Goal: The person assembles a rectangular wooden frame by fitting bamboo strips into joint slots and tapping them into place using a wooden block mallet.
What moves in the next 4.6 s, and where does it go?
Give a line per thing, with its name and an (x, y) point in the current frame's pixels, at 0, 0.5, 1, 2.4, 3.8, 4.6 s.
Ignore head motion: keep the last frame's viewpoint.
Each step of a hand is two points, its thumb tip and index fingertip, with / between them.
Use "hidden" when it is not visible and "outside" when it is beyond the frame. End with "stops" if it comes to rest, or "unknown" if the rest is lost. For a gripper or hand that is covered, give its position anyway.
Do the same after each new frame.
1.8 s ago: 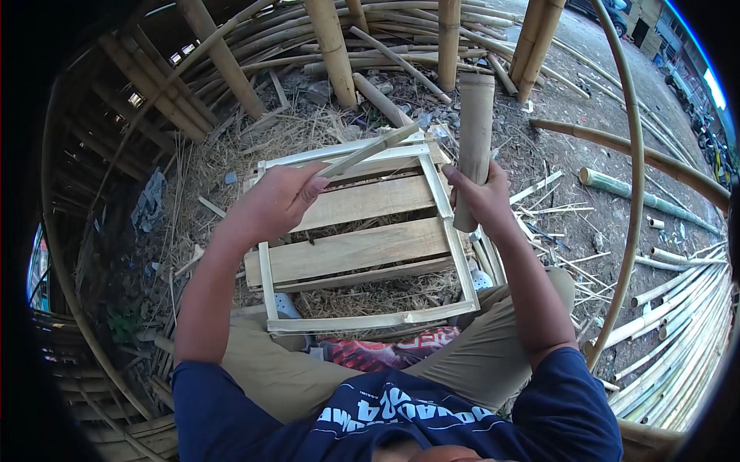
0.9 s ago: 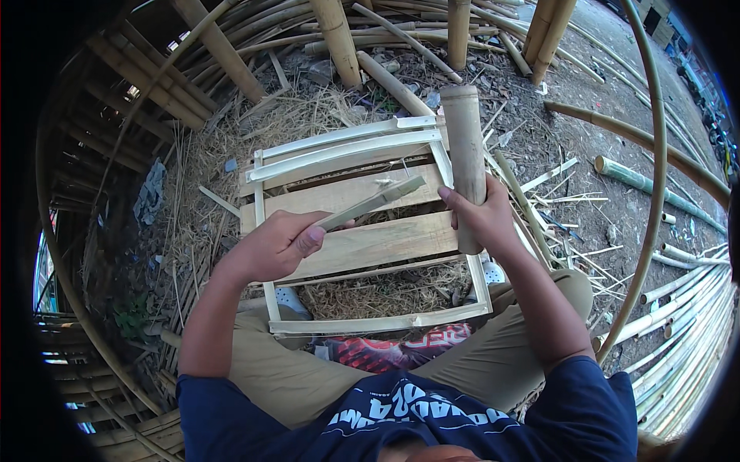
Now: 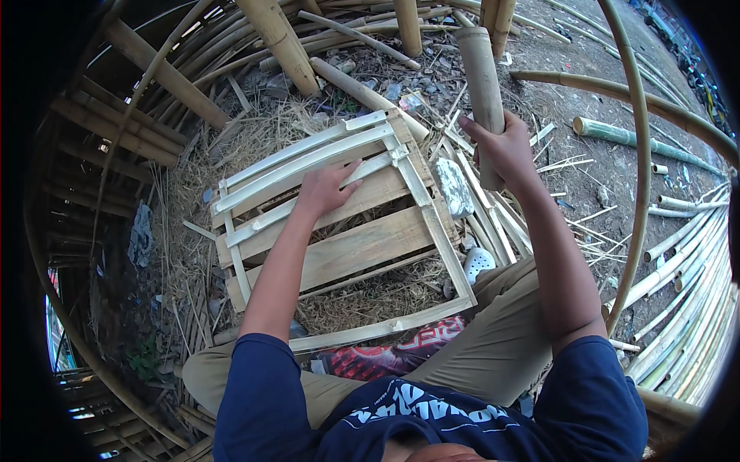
thick bamboo tube mallet: (486, 106) (469, 117) (464, 121) (454, 131) (468, 124) (467, 117)
left hand: (358, 183)/(360, 161) (356, 187)/(359, 164) (358, 185)/(361, 162) (364, 148)/(368, 128) (370, 103)/(367, 115) (370, 104)/(366, 118)
right hand: (459, 122)/(474, 122) (445, 135)/(463, 134) (442, 140)/(459, 138) (438, 153)/(454, 146) (447, 148)/(467, 144) (443, 138)/(462, 144)

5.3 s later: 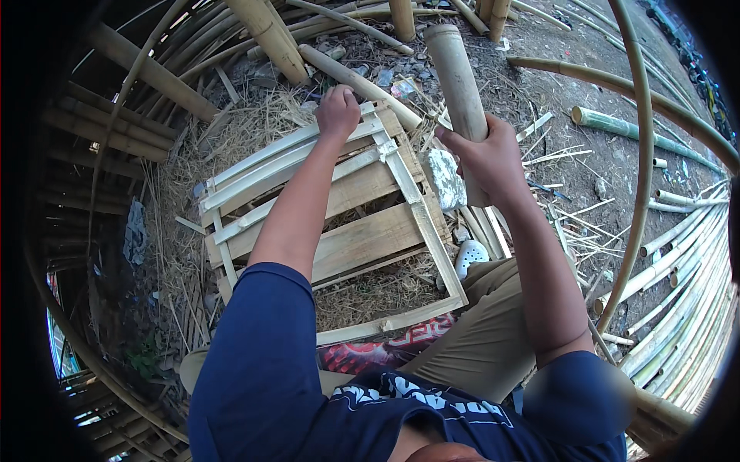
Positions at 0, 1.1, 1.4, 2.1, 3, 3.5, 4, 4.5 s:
thick bamboo tube mallet: (466, 113) (427, 139) (427, 140) (429, 137) (255, 197) (228, 212) (203, 197) (197, 194)
rectangular bamboo strip frame: (326, 222) (314, 231) (308, 230) (303, 233) (271, 265) (252, 275) stops
left hand: (346, 88)/(348, 88) (256, 142)/(258, 155) (254, 143)/(257, 156) (253, 144)/(259, 152) (227, 199)/(218, 184) (211, 205)/(201, 196) (206, 216)/(211, 207) (246, 217)/(210, 211)
right hand: (438, 135)/(455, 129) (411, 163)/(431, 154) (409, 166)/(429, 159) (412, 160)/(433, 155) (256, 222)/(274, 204) (234, 228)/(246, 209) (202, 219)/(227, 201) (202, 217)/(221, 194)

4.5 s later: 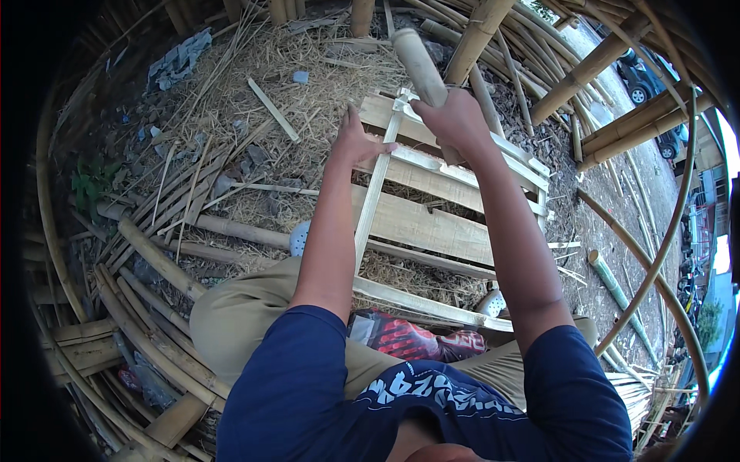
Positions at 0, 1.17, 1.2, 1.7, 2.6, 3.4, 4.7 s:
thick bamboo tube mallet: (431, 95) (459, 218) (459, 218) (459, 218) (459, 218) hidden hidden
rectangular bamboo strip frame: (459, 215) (473, 214) (475, 214) (461, 204) (457, 196) (466, 207) (485, 205)
left hand: (394, 146)/(349, 106) (370, 122)/(351, 113) (373, 122)/(353, 114) (371, 126)/(350, 121) (400, 119)/(399, 105) (385, 77)/(359, 88) (404, 128)/(390, 115)
right hand: (417, 115)/(440, 118) (458, 104)/(473, 122) (450, 96)/(467, 114) (412, 82)/(431, 101) (413, 86)/(428, 104) (413, 87)/(421, 105) (427, 125)/(446, 89)

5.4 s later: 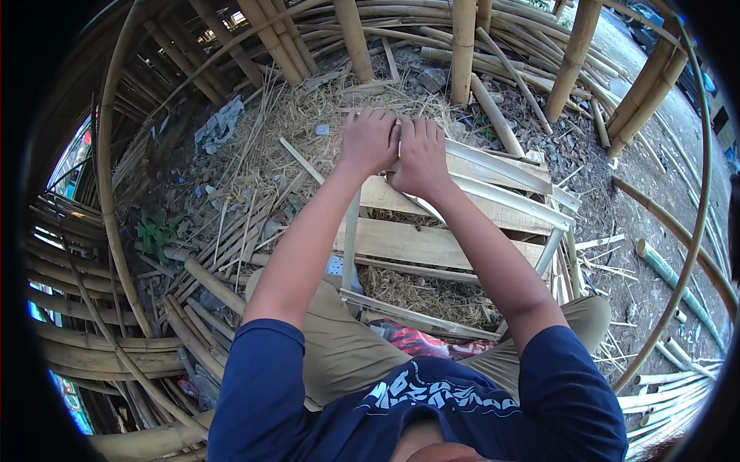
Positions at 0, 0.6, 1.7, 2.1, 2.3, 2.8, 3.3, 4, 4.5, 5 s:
rectangular bamboo strip frame: (453, 237) (462, 247) (452, 272) (451, 274) (452, 274) (456, 273) (451, 274) (450, 274) (448, 274) (444, 314)
left hand: (395, 125)/(392, 123) (429, 136)/(424, 138) (380, 218)/(395, 217) (385, 226)/(396, 216) (383, 226)/(391, 224) (384, 229)/(394, 225) (386, 226)/(392, 223) (387, 235)/(393, 226) (386, 233)/(394, 223) (393, 324)/(393, 306)
right hand: (394, 162)/(402, 122) (419, 181)/(438, 147) (385, 220)/(410, 191) (374, 228)/(404, 192) (369, 222)/(403, 192) (373, 219)/(410, 191) (374, 219)/(407, 189) (378, 224)/(407, 190) (384, 230)/(409, 197) (403, 326)/(435, 295)

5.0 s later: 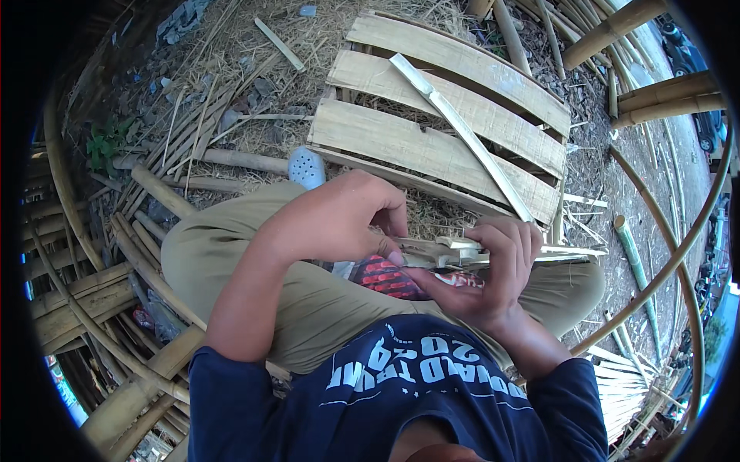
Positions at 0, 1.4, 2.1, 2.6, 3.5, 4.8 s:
rectangular bamboo strip frame: (468, 252) (483, 190) (489, 181) (484, 174) (513, 142) (451, 129)
left hand: (391, 254)/(392, 228) (416, 141)/(413, 122) (478, 78)/(464, 81) (489, 74)/(475, 77) outside (305, 41)/(317, 55)
right hand: (409, 261)/(469, 227) (508, 242)/(525, 231) (497, 226)/(513, 230) (509, 233)/(509, 241) (592, 202)/(603, 199) (539, 128)/(545, 124)

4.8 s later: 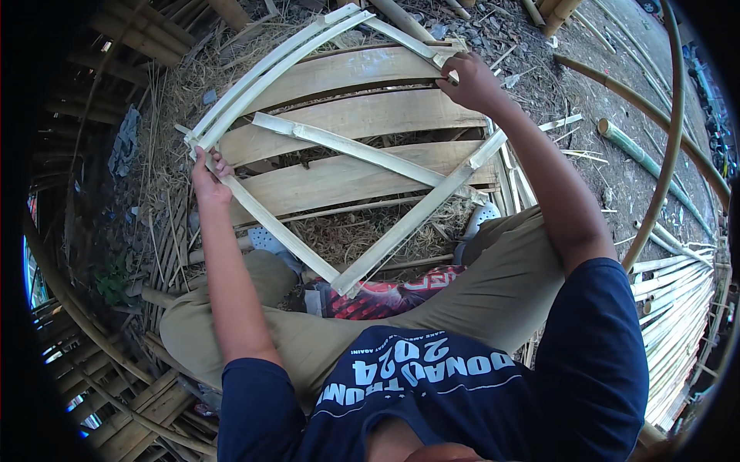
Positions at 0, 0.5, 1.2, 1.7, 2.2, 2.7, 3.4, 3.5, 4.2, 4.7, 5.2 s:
loose split bamboo strip: (372, 155) (358, 144) (350, 131) (362, 113) (355, 115) (391, 98) (439, 29) (434, 34) (414, 34) (394, 37) hidden
rectangular bamboo strip frame: (347, 144) (349, 144) (353, 145) (362, 142) (364, 136) (358, 129) (358, 133) (365, 130) (354, 150) stops
left hand: (196, 144)/(212, 147) (190, 138)/(206, 143) (190, 131)/(203, 137) (192, 136)/(206, 148) (190, 134)/(205, 144) (190, 137)/(206, 147) (207, 161)/(220, 165) (211, 162)/(223, 166) (219, 187)/(228, 196) (229, 197)/(236, 199) (308, 267)/(307, 257)
right hand: (439, 87)/(445, 78) (411, 173)/(422, 154) (402, 150)/(393, 134) (399, 126)/(389, 110) (392, 119)/(381, 109) (439, 80)/(440, 76) (480, 67)/(479, 52) (475, 67)/(472, 51) (451, 51)/(451, 41) (379, 310)/(381, 301) (376, 299)/(378, 293)

